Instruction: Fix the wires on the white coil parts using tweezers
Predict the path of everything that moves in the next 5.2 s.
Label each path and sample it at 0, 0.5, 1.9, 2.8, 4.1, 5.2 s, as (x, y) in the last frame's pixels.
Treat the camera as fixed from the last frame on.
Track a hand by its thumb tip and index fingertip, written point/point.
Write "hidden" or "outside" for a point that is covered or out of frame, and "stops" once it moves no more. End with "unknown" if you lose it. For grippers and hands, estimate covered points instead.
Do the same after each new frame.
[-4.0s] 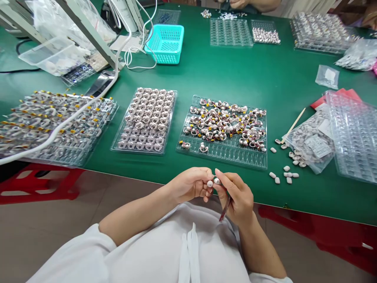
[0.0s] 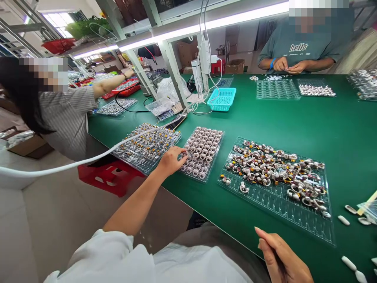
white coil part: (244, 188) (244, 188) (255, 206) (271, 240) (264, 237) (264, 235)
left hand: (186, 157)/(187, 152) (189, 156)/(192, 152) (246, 212)/(251, 196) (270, 241)/(267, 237) (267, 239)/(266, 230) (262, 230)/(265, 229)
right hand: (262, 248)/(256, 231) (263, 249)/(256, 233) (264, 209)/(258, 214) (279, 250)/(285, 226) (271, 240)/(265, 235) (270, 244)/(267, 235)

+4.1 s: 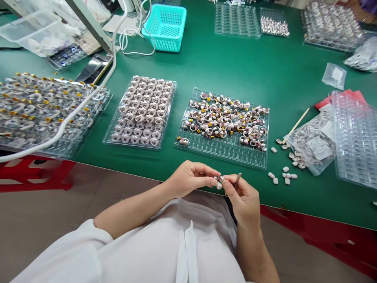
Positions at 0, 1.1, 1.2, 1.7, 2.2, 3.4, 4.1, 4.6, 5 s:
metal tweezers: (235, 186) (233, 187) (233, 187) (233, 188) (233, 188) (231, 186) (228, 193) stops
left hand: (220, 184)/(221, 176) (217, 177)/(220, 175) (217, 178)/(220, 176) (219, 181)/(220, 173) (221, 182)/(222, 177) (216, 177)/(221, 174) (215, 176)/(220, 173) (220, 180)/(223, 173) (218, 181)/(222, 176)

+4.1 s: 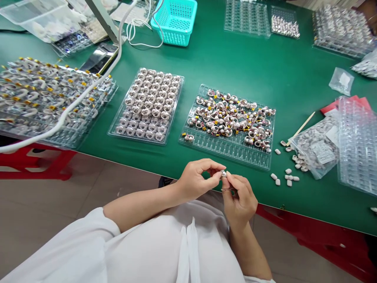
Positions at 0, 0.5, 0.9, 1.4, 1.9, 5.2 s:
white coil part: (224, 175) (226, 175) (225, 176) (222, 178) (216, 187) (118, 104)
left hand: (220, 174)/(225, 171) (226, 178)/(228, 171) (224, 179)/(227, 174) (224, 181)/(225, 176) (220, 192)/(222, 182) (125, 112)/(132, 113)
right hand: (224, 180)/(224, 176) (226, 181)/(228, 177) (225, 182)/(226, 177) (225, 183)/(224, 180) (221, 190)/(219, 188) (231, 177)/(228, 172)

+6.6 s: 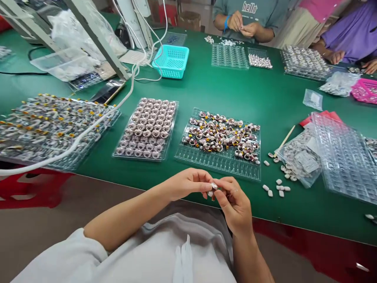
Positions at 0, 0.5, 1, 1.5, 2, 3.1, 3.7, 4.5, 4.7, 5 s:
metal tweezers: (229, 194) (241, 199) (235, 196) (233, 188) (236, 193) (228, 195) (233, 189) (228, 194) stops
white coil part with yellow tab: (213, 189) (221, 193) (219, 196) (214, 198) (211, 184) (217, 189) (214, 185) (213, 191) stops
left hand: (216, 188)/(214, 191) (218, 197)/(218, 192) (216, 193)/(217, 190) (216, 195)/(219, 190) (216, 182)/(218, 181) (213, 188)/(222, 191) (218, 184)/(219, 181) (220, 192)/(218, 187) (218, 190)/(217, 186) (216, 189)/(220, 185)
right hand: (218, 192)/(214, 182) (225, 196)/(222, 188) (224, 193)/(218, 188) (218, 189)/(217, 184) (224, 193)/(222, 189) (223, 193)/(215, 189) (220, 189)/(219, 189) (222, 194)/(220, 195) (221, 193)/(219, 194) (220, 194)/(219, 191)

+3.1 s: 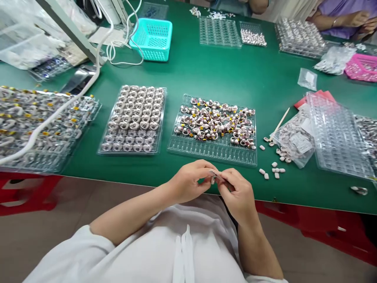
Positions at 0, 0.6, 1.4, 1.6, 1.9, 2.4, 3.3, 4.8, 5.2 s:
metal tweezers: (226, 182) (230, 175) (226, 181) (225, 181) (225, 180) (225, 183) (221, 182) (219, 170) (216, 170)
left hand: (209, 177)/(220, 179) (215, 172)/(215, 169) (217, 180)/(215, 175) (215, 178)/(214, 174) (213, 177)/(216, 173) (215, 177)/(215, 175) (211, 181)/(211, 176) (211, 179)/(212, 176) (207, 179)/(212, 175)
right hand: (220, 180)/(212, 177) (217, 177)/(216, 177) (219, 181)/(217, 182) (218, 181)/(216, 182) (217, 181)/(216, 179) (217, 182)/(217, 180) (212, 183)/(209, 182) (213, 175)/(211, 176) (212, 176)/(209, 178)

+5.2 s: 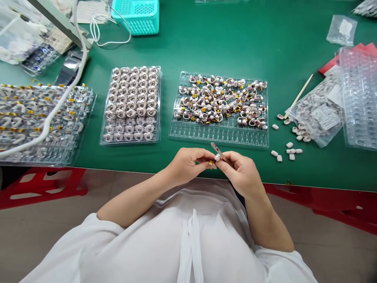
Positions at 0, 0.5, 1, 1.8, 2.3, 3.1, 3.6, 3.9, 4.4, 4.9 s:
metal tweezers: (222, 155) (225, 163) (224, 170) (218, 173) (209, 179) (269, 175) (255, 177) (250, 175) (248, 175) (246, 176)
right hand: (218, 161)/(215, 163) (218, 165)/(214, 165) (218, 169)/(212, 167) (221, 171)/(213, 165) (219, 175)/(208, 169) (248, 167)/(244, 161) (241, 173)/(238, 164) (234, 172)/(233, 165) (233, 171)/(231, 165) (230, 173)/(228, 170)

